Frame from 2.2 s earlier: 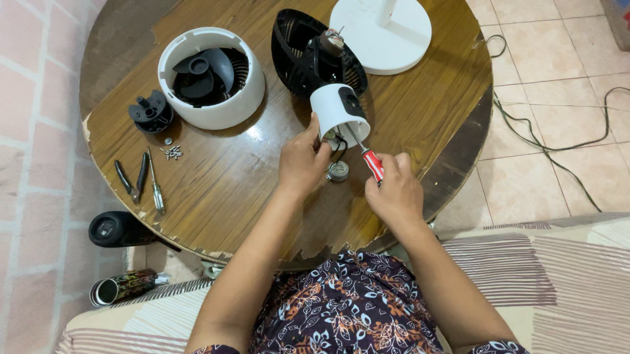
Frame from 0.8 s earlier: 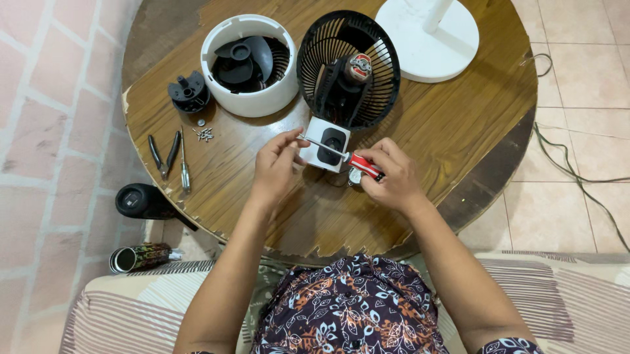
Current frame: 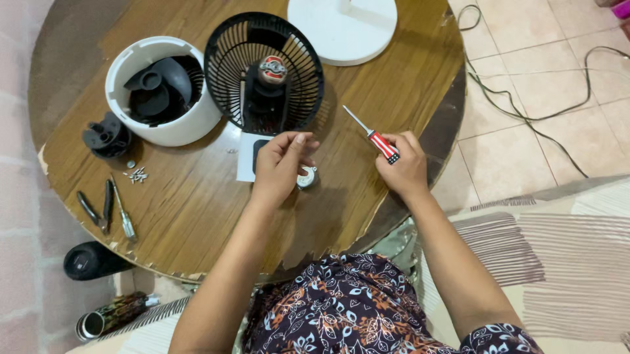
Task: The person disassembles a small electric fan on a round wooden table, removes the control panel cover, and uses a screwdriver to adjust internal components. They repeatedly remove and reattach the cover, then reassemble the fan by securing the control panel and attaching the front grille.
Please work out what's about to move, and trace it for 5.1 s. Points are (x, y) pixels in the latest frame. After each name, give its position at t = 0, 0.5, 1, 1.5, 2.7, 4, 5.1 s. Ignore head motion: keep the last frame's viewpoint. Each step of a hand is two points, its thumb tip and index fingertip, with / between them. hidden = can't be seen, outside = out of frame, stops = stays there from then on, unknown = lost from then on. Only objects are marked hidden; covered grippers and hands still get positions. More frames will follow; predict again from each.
red and white flag-pattern screwdriver: (378, 141) (389, 130) (387, 130) (400, 128) (400, 128) (400, 128) (384, 125)
fan head with white control housing and black grille: (260, 146) (260, 146) (260, 146) (260, 146) (260, 146) (260, 146) (275, 130)
small metal screw: hidden hidden hidden (338, 154) (159, 188) hidden hidden
left hand: (301, 137)/(310, 137) (352, 147)/(355, 151) (354, 153)/(356, 147) (334, 159)/(334, 140) (157, 207)/(153, 201) (191, 190)/(183, 184) (266, 159)/(265, 150)
right hand: (384, 153)/(385, 137) (385, 141)/(398, 126) (382, 143)/(398, 127) (350, 164)/(356, 149) (160, 184)/(157, 180) (218, 197)/(208, 186) (382, 142)/(389, 124)

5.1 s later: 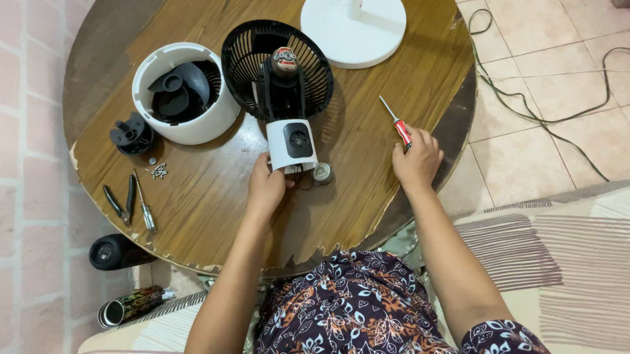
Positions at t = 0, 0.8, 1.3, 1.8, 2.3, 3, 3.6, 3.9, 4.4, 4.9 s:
red and white flag-pattern screwdriver: (401, 128) (358, 163) (348, 154) (348, 149) (348, 149) (348, 150) (353, 157) stops
fan head with white control housing and black grille: (289, 134) (300, 99) (307, 100) (305, 101) (306, 100) (305, 101) (309, 106) (312, 108) stops
left hand: (280, 163)/(279, 153) (303, 135)/(304, 126) (310, 140)/(308, 123) (308, 141)/(305, 120) (307, 143)/(304, 119) (308, 143)/(306, 123) (307, 149)/(301, 126) (309, 151)/(300, 129) (313, 151)/(303, 128) (315, 152)/(306, 129)
right hand: (398, 146)/(406, 128) (364, 172)/(359, 158) (355, 160)/(348, 146) (354, 153)/(348, 138) (354, 154)/(348, 140) (354, 156)/(348, 140) (359, 151)/(350, 162) (355, 154)/(349, 164) (350, 165)/(355, 167) (366, 155)/(352, 160)

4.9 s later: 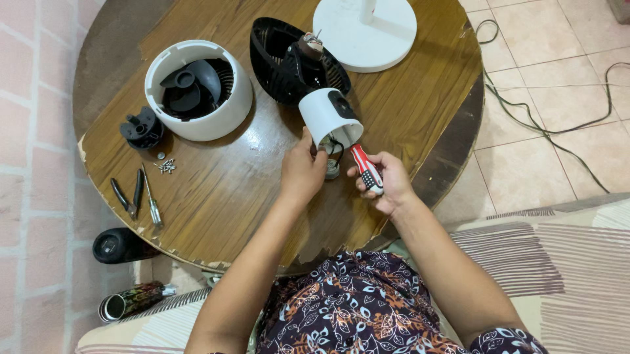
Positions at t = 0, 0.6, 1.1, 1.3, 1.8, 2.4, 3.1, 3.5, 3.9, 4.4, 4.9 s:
right hand: (371, 154)/(357, 158) (373, 155)/(365, 143) (361, 161)/(358, 154) (355, 166)/(363, 145) (362, 162)/(357, 154) (367, 159)/(358, 155) (370, 158)/(369, 145) (364, 160)/(375, 140) (363, 170)/(365, 150) (365, 165)/(371, 155) (365, 164)/(370, 153)

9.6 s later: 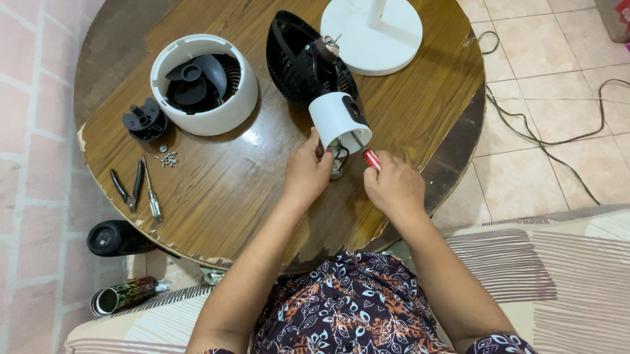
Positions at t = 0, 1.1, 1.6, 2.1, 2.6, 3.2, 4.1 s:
right hand: (373, 167)/(378, 158) (371, 175)/(375, 156) (372, 171)/(377, 151) (370, 173)/(375, 150) (368, 173)/(376, 154) (369, 174)/(373, 157) (367, 169)/(364, 165)

